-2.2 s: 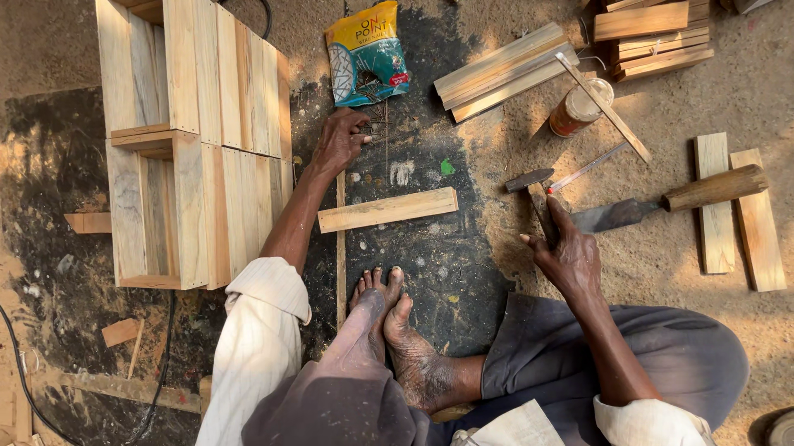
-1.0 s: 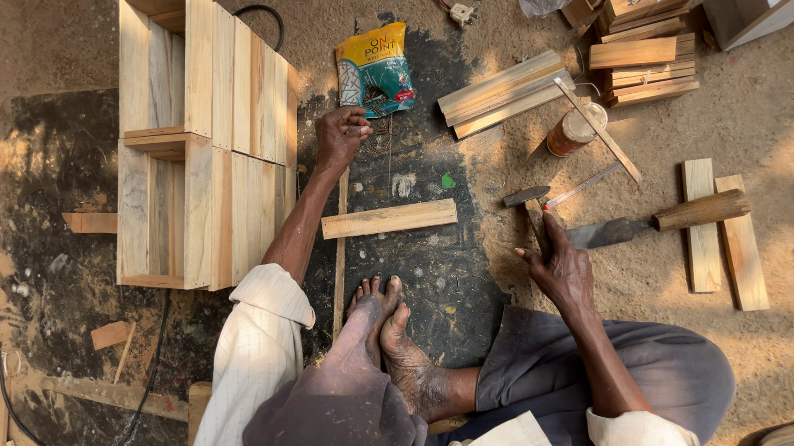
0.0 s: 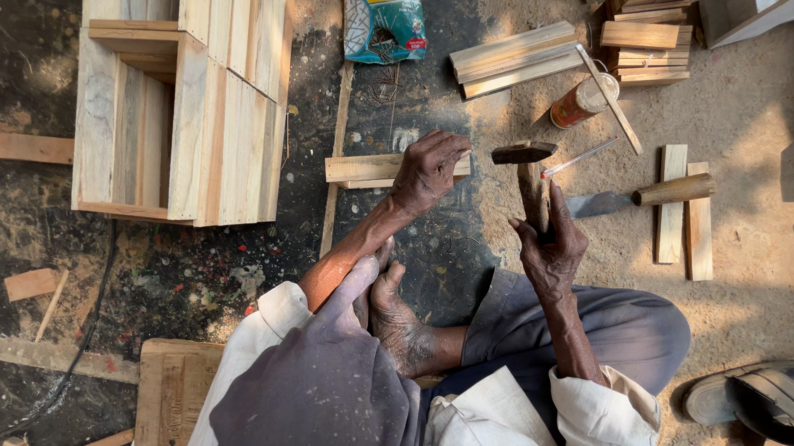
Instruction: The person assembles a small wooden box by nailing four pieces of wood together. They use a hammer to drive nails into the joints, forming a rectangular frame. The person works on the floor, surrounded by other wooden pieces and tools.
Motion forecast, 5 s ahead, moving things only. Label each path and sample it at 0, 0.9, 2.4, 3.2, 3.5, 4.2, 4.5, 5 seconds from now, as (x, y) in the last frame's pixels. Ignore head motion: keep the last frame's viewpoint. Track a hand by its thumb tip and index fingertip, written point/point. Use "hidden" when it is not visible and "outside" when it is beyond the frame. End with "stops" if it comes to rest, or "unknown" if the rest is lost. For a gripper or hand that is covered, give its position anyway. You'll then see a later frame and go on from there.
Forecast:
hammer with wooden handle: (530, 181) (518, 173) (513, 166) (502, 165) (504, 161) (504, 161) (498, 165) (518, 167)
left hand: (463, 153)/(468, 146) (465, 154)/(469, 138) (473, 180)/(472, 147) (472, 177)/(474, 147) (471, 179)/(470, 145) (464, 171)/(457, 120) stops
right hand: (513, 223)/(553, 183) (516, 217)/(548, 171) (531, 211)/(535, 177) (518, 207)/(520, 174) (517, 203)/(519, 177) (519, 197)/(520, 168) (519, 200)/(519, 172) (517, 203)/(521, 176)

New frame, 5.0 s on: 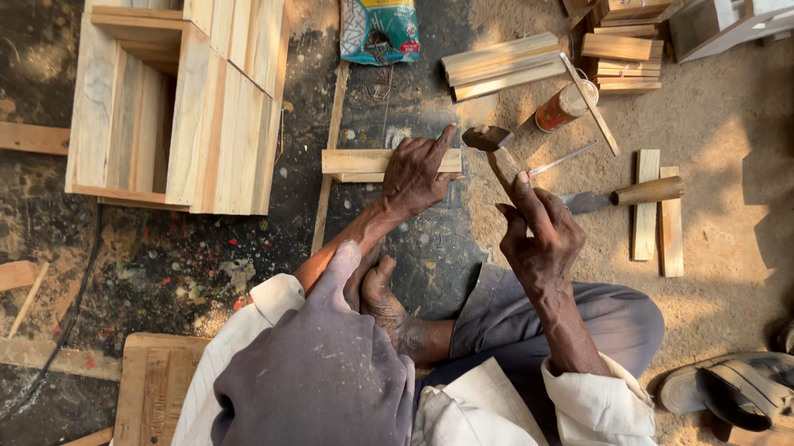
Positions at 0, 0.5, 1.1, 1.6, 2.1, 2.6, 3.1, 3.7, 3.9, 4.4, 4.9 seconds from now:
hammer with wooden handle: (505, 166) (503, 163) (501, 166) (483, 169) (509, 196) (512, 210) (514, 224) (514, 224) (514, 224) (512, 216) (521, 179)
small rectangular wooden frame: (390, 164) (390, 164) (390, 164) (390, 164) (390, 164) (400, 164) (405, 188) (408, 185) (405, 188) (408, 164) (408, 164)
left hand: (456, 175)/(449, 125) (455, 174)/(448, 124) (461, 174)/(451, 125) (460, 170)/(454, 124) (463, 177)/(452, 129) (351, 160)/(335, 142) (358, 201)/(344, 169) (368, 202)/(343, 171) (366, 206)/(339, 173) (377, 190)/(359, 156) (420, 173)/(404, 131)
right hand: (504, 202)/(508, 176) (508, 203)/(508, 175) (510, 199)/(511, 173) (500, 203)/(498, 178) (504, 228)/(526, 197) (480, 192)/(494, 176) (465, 195)/(473, 177) (466, 191)/(471, 173) (464, 197)/(471, 178) (491, 211)/(504, 185) (504, 211)/(532, 176)

